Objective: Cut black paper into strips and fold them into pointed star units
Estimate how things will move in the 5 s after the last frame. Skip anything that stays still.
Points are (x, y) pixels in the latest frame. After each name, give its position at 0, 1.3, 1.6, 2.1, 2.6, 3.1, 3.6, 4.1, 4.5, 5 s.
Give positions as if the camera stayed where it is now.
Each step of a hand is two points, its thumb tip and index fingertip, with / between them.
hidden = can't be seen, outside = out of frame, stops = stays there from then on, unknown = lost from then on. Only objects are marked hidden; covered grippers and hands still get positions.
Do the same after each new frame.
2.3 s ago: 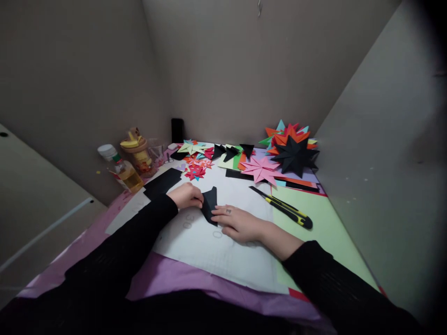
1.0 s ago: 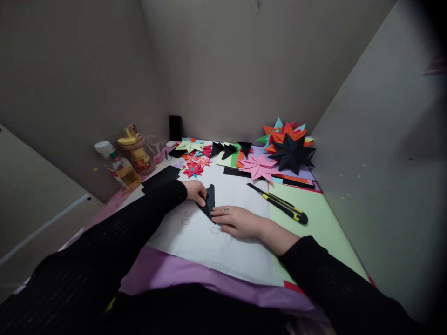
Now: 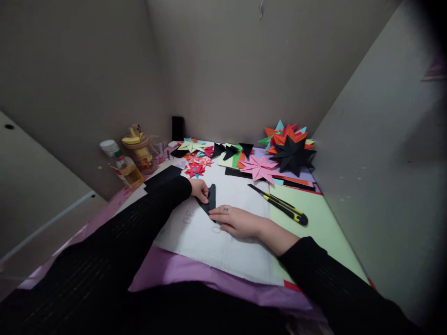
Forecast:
left hand: (207, 204)/(204, 201) (207, 201)/(203, 200) (207, 201)/(203, 199) (207, 202)/(204, 200) (207, 201)/(204, 200) (208, 201)/(204, 200) (206, 200)/(199, 194) (193, 183)/(191, 179) (206, 232)/(213, 217) (192, 201)/(195, 193)
right hand: (222, 227)/(208, 220) (222, 229)/(213, 225) (221, 229)/(212, 225) (223, 229)/(212, 218) (222, 228)/(212, 223) (223, 227)/(212, 226) (218, 231)/(216, 233) (213, 236)/(214, 231) stops

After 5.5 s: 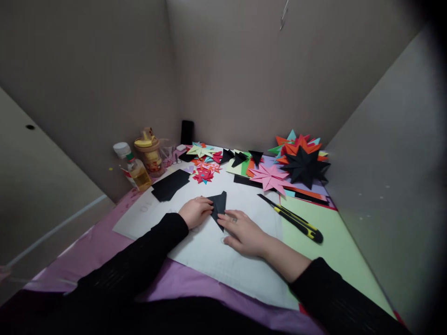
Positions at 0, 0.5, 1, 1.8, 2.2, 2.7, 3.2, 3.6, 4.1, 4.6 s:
left hand: (212, 211)/(215, 211) (214, 212)/(215, 207) (214, 204)/(213, 201) (216, 203)/(213, 203) (218, 206)/(217, 190) stops
right hand: (226, 241)/(217, 223) (224, 241)/(218, 215) (226, 240)/(219, 214) (224, 240)/(217, 218) (223, 241)/(216, 220) (229, 246)/(222, 235) (227, 248)/(221, 241) (230, 244)/(222, 234) (250, 204)/(240, 206) (257, 210)/(240, 204)

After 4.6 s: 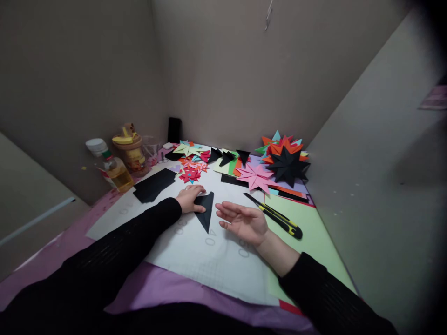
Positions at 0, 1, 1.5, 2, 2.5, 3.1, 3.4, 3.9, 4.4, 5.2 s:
left hand: (204, 210)/(205, 192) (205, 211)/(206, 193) (206, 211)/(208, 196) (205, 211)/(211, 204) (198, 227)/(206, 226) (183, 212)/(192, 205) (194, 224)/(208, 215) (195, 233)/(212, 231) (194, 231)/(212, 224) (195, 218)/(194, 209)
right hand: (240, 210)/(224, 205) (226, 234)/(217, 228) (208, 240)/(197, 228) (207, 246)/(202, 238) (206, 248)/(206, 241) (207, 246)/(206, 240) (208, 246)/(207, 241) (215, 228)/(213, 225) (216, 215)/(213, 203) (205, 219)/(201, 210)

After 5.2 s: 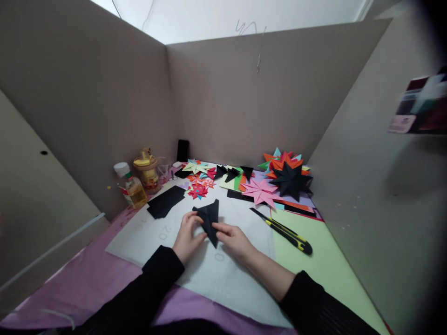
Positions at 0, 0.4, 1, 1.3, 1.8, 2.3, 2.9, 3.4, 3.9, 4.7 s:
folded black paper: (210, 219) (220, 207) (214, 227) (216, 213) (221, 203) (220, 203) (219, 207) (222, 210) (236, 209) (237, 205)
left hand: (205, 233)/(204, 223) (227, 217)/(225, 215) (225, 223)/(225, 220) (223, 221)/(224, 218) (229, 221)/(226, 222) (229, 218)/(227, 219) (230, 221)/(228, 224) (228, 218)/(228, 219) (226, 215)/(227, 218) (224, 220)/(228, 217)
right hand: (215, 233)/(211, 225) (233, 221)/(230, 213) (231, 228)/(227, 225) (232, 226)/(231, 225) (234, 220)/(229, 217) (232, 219)/(232, 218) (227, 229)/(230, 235) (226, 226)/(232, 232) (234, 218)/(235, 223) (234, 215)/(234, 221)

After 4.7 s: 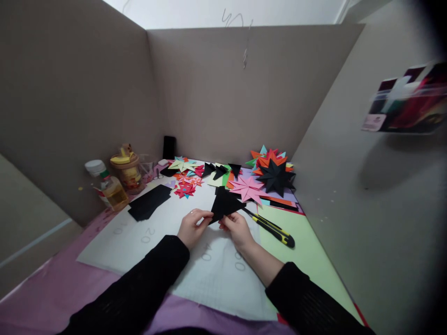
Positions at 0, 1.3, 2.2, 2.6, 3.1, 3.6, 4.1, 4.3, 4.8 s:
folded black paper: (224, 204) (227, 204) (214, 204) (211, 202) (208, 208) (205, 207) (198, 214) (196, 217) (200, 209)
left hand: (211, 219)/(215, 216) (217, 225)/(212, 235) (215, 221)/(209, 226) (209, 213)/(204, 219) (194, 202)/(191, 208) (199, 209)/(198, 202) (203, 220)/(202, 208) (201, 221)/(200, 210) (193, 210)/(192, 207)
right hand: (221, 214)/(221, 219) (218, 219)/(218, 222) (216, 221)/(218, 226) (214, 223)/(221, 229) (212, 227)/(219, 233) (209, 229)/(216, 234) (204, 235)/(212, 239) (205, 232)/(209, 235) (209, 223)/(211, 228)

